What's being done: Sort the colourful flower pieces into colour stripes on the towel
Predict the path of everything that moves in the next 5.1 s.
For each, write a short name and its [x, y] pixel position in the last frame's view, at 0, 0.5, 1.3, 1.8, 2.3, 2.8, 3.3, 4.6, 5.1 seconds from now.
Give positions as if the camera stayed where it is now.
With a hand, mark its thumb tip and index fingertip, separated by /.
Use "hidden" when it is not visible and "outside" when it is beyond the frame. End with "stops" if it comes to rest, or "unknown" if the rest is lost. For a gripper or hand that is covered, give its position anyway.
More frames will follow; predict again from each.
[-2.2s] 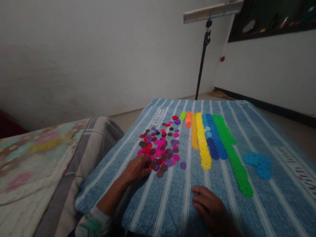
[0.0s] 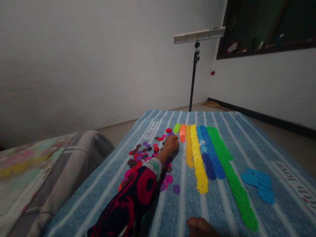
orange flower piece: hidden hidden [121, 189] [125, 180] [161, 188] [175, 162] [182, 141] [180, 143] [180, 143]
left hand: [176, 142]/[179, 142] [133, 162]/[133, 164] [121, 193]/[121, 192] [129, 181]/[125, 185] [162, 186]/[162, 190] [162, 174]/[165, 176] [152, 169]/[155, 170] [142, 167]/[145, 165] [139, 166]/[142, 165]

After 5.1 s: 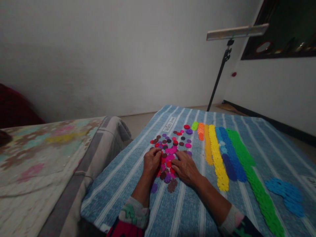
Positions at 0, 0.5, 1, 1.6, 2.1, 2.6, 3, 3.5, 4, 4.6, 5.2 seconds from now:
orange flower piece: [169, 164] [169, 164] [169, 163] [198, 139] stops
left hand: [161, 152]/[163, 152] [161, 152]/[163, 153] [159, 151]/[161, 151] [155, 149]/[155, 147] [152, 148]/[151, 146] [153, 150]/[153, 148] [154, 150]/[154, 149] stops
right hand: [173, 165]/[173, 164] [172, 167]/[172, 163] [167, 165]/[169, 164] [196, 138]/[198, 137] [201, 138]/[204, 140] [189, 140]/[190, 144] [174, 141]/[177, 144] [177, 142]/[177, 142] [181, 135]/[181, 137] [177, 134]/[180, 134] [173, 133]/[176, 133]

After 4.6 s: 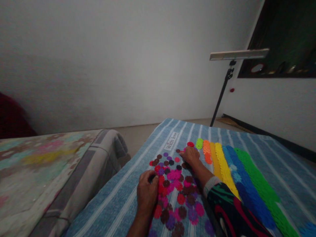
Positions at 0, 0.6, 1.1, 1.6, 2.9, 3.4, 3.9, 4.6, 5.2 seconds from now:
red flower piece: [182, 153] [188, 148] [192, 144] [190, 145] hidden hidden hidden hidden hidden
magenta flower piece: [186, 149] [186, 149] [186, 149] [186, 149] [186, 149] [184, 152] [184, 155] [183, 161] hidden
right hand: [181, 153]/[185, 153] [177, 151]/[181, 151] [191, 143]/[194, 143] [188, 144]/[190, 143] [187, 146]/[189, 144] [183, 154]/[185, 150] unknown

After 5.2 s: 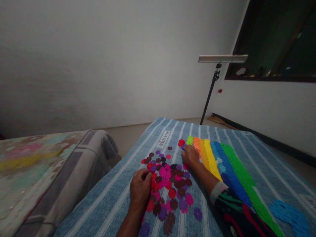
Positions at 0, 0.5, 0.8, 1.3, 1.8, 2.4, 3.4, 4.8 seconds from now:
right hand: [183, 152]/[183, 151] [181, 146]/[182, 145] [182, 147]/[182, 146] [183, 147]/[182, 146] [185, 146]/[184, 146] [180, 151]/[179, 150] [170, 170]/[170, 171] [155, 187]/[156, 187]

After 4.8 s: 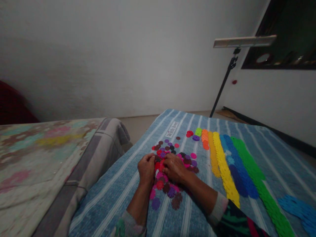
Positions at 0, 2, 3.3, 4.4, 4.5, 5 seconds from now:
red flower piece: hidden [157, 159] [169, 157] [188, 135] stops
left hand: [154, 157]/[155, 155] [155, 156]/[155, 156] [159, 164]/[163, 161] [161, 167]/[163, 166] [161, 167]/[163, 167] [163, 161]/[166, 162]
right hand: [163, 169]/[164, 170] [159, 168]/[157, 168] [171, 159]/[169, 161] [186, 134]/[188, 134] [186, 135]/[188, 135] [170, 158]/[168, 159]

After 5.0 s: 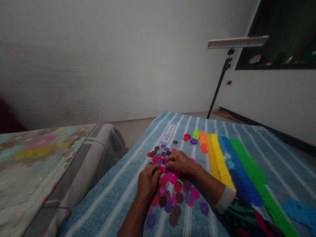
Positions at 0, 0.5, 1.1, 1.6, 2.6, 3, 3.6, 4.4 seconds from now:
red flower piece: [161, 169] [163, 168] [185, 140] [184, 140] [185, 140] [185, 140] [185, 140] hidden
red flower piece: hidden hidden hidden hidden [159, 170] [159, 170] [160, 170] [186, 140]
left hand: [160, 170]/[163, 170] [162, 169]/[165, 169] [156, 168]/[159, 166] [156, 168]/[158, 165] [154, 172]/[158, 170] [157, 173]/[160, 171] [158, 173]/[158, 177] [156, 172]/[157, 176]
right hand: [168, 165]/[165, 167] [165, 170]/[162, 172] [185, 141]/[188, 140] [182, 143]/[185, 142] [172, 154]/[172, 155] [161, 171]/[161, 171] [162, 172]/[161, 174] [184, 140]/[187, 140]

